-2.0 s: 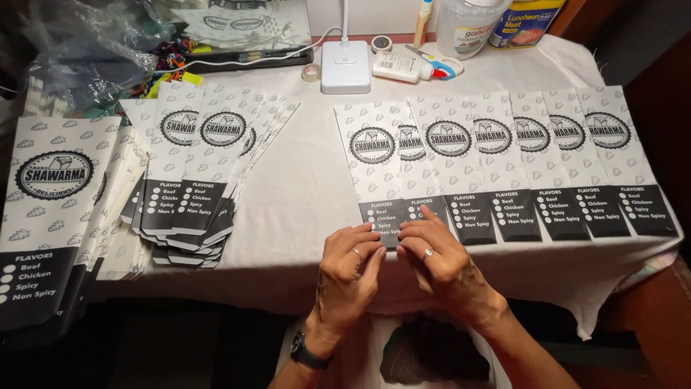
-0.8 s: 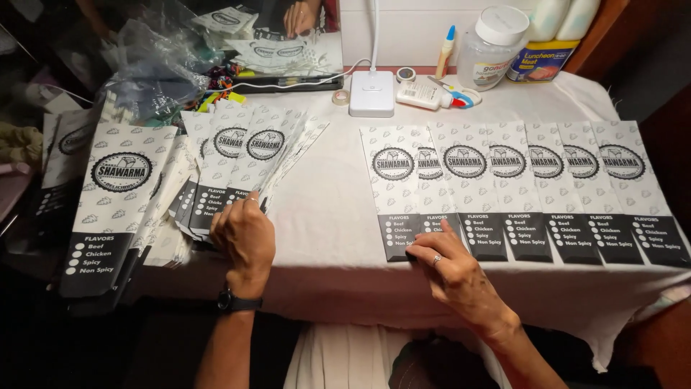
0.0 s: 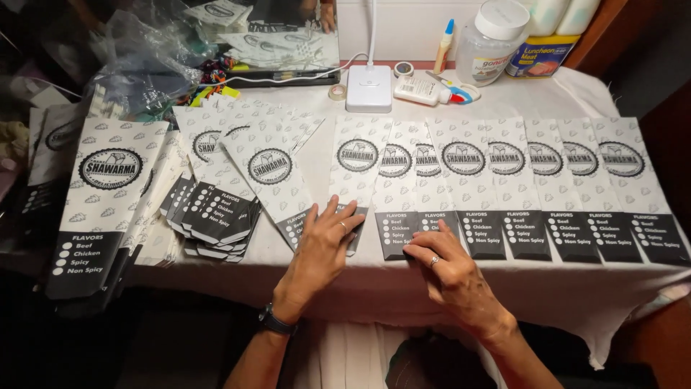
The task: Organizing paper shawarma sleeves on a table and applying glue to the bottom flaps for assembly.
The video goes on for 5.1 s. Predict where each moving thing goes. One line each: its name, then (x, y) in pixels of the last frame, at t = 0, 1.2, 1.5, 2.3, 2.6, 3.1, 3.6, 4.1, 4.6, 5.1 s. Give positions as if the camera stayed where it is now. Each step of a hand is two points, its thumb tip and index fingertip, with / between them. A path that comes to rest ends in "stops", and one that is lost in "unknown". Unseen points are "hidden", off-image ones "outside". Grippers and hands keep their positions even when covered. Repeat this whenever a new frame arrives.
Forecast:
black and white shawarma sleeve: (279, 188) (282, 188) (282, 188) (280, 187) (318, 186) (318, 186) (318, 186) (324, 185) stops
left hand: (347, 237)/(362, 212) (362, 257)/(360, 246) (357, 261)/(356, 254) (310, 243)/(315, 224) (321, 245)/(331, 218) (320, 240)/(328, 216) (315, 262)/(315, 253) (317, 249)/(314, 247) (284, 233)/(293, 229) (236, 202)/(237, 197)
right hand: (417, 257)/(405, 248) (392, 262)/(387, 249) (376, 260)/(373, 256) (376, 256)/(367, 247) (379, 256)/(360, 245) (387, 256)/(361, 244) (332, 257)/(330, 256) (335, 249)/(338, 250) stops

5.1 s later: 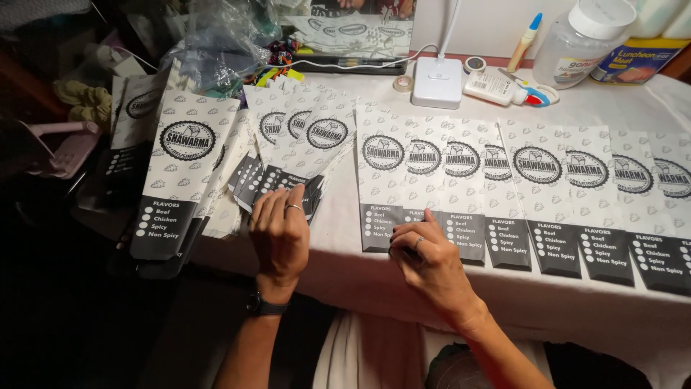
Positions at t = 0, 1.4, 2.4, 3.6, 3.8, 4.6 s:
black and white shawarma sleeve: (313, 159) (338, 170) (335, 173) (350, 166) (347, 149) (347, 149)
black and white shawarma sleeve: (292, 150) (304, 165) (295, 144) stops
left hand: (301, 191)/(302, 186) (305, 194)/(296, 175) (328, 248)/(327, 241) (315, 235)/(341, 221) (316, 233)/(338, 220) (384, 253)/(392, 246)
right hand: (393, 250)/(394, 251) (340, 247)/(337, 230) (343, 248)/(342, 245) (362, 235)/(344, 232) (382, 250)/(374, 244) (459, 370)/(468, 369)

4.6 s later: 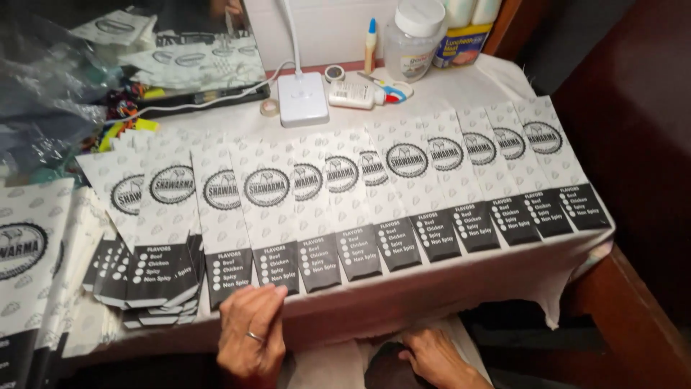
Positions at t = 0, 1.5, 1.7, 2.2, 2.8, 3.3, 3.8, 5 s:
white glue bottle with red nozzle: (355, 94) (431, 89) (550, 122) (679, 208) (644, 213) stops
left hand: (278, 301)/(284, 291) (355, 319)/(345, 324) (379, 253)/(380, 254) (568, 216)/(561, 220) (555, 243)/(553, 222) (552, 246)/(552, 220) (562, 242)/(554, 221) (538, 220)/(551, 219)
right hand: (404, 357)/(411, 353) (414, 111)/(430, 70) (525, 136)/(558, 116) (662, 213)/outside (628, 220)/(654, 208) (621, 222)/(647, 212) (620, 224)/(645, 214) (625, 221)/(649, 213)

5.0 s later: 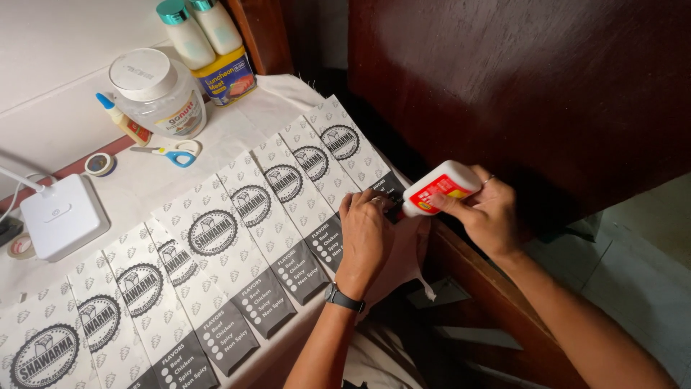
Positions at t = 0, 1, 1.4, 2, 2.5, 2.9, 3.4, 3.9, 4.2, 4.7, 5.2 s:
white glue bottle with red nozzle: (441, 189) (423, 206) (434, 202) (442, 204) (422, 212) (410, 220) (417, 222) (379, 249) (407, 230) (385, 243) (423, 222)
left hand: (380, 217)/(391, 210) (379, 249)/(365, 234) (376, 257)/(363, 234) (373, 244)/(364, 233) (357, 233)/(364, 232) (356, 234)/(362, 235) (340, 266)/(336, 259) (350, 274)/(339, 259) (353, 276)/(339, 259) (337, 263)/(340, 259) (327, 264)/(335, 260)
right hand: (435, 196)/(450, 178) (414, 214)/(431, 195) (422, 211)/(440, 194) (432, 211)/(452, 195) (414, 219)/(432, 199) (402, 228)/(420, 206) (411, 230)/(432, 210) (369, 263)/(386, 240) (398, 239)/(416, 217) (376, 256)/(393, 233) (419, 225)/(438, 207)

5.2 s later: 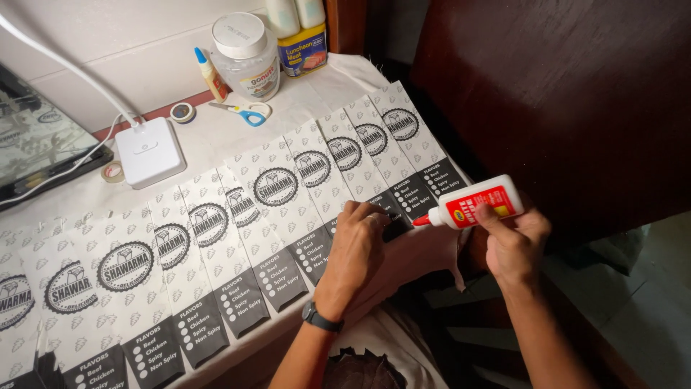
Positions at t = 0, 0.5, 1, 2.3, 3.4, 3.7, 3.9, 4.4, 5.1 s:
white glue bottle with red nozzle: (475, 205) (421, 225) (411, 227) (402, 232) (363, 251) (390, 239) (404, 238) (330, 266) (346, 257)
left hand: (376, 231)/(384, 229) (358, 264)/(355, 249) (361, 265)/(354, 250) (329, 277)/(324, 272) (320, 268)/(323, 271) (314, 267)/(323, 270) (296, 273)/(301, 275) (296, 309)/(289, 288) (293, 292)/(289, 288)
right hand: (471, 207)/(492, 194) (412, 239)/(433, 217) (403, 237)/(422, 216) (397, 243)/(419, 222) (360, 262)/(376, 242) (386, 249)/(405, 228) (393, 242)/(416, 221) (323, 279)/(335, 254) (345, 268)/(360, 247)

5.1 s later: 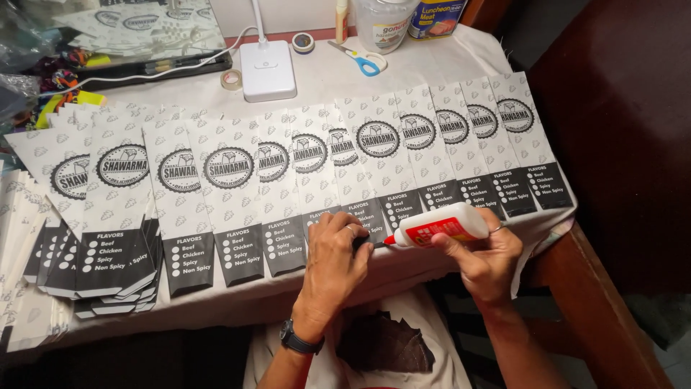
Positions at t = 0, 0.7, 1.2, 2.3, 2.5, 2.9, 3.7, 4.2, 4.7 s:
white glue bottle with red nozzle: (439, 228) (450, 226) (422, 226) (403, 230) (379, 236) (402, 230) (416, 232) (429, 248) (456, 245)
left hand: (369, 247)/(367, 241) (344, 235)/(357, 239) (337, 244)/(341, 243) (328, 263)/(324, 249) (329, 272)/(325, 249) (330, 259)/(325, 249) (308, 246)/(323, 251) (343, 241)/(352, 234) (348, 239)/(354, 234)
right hand: (436, 238)/(455, 223) (447, 231)/(467, 218) (423, 230)/(440, 218) (401, 239)/(420, 222) (376, 246)/(395, 224) (402, 239)/(420, 219) (421, 236)/(436, 222) (439, 255)/(452, 244) (468, 248)/(474, 238)

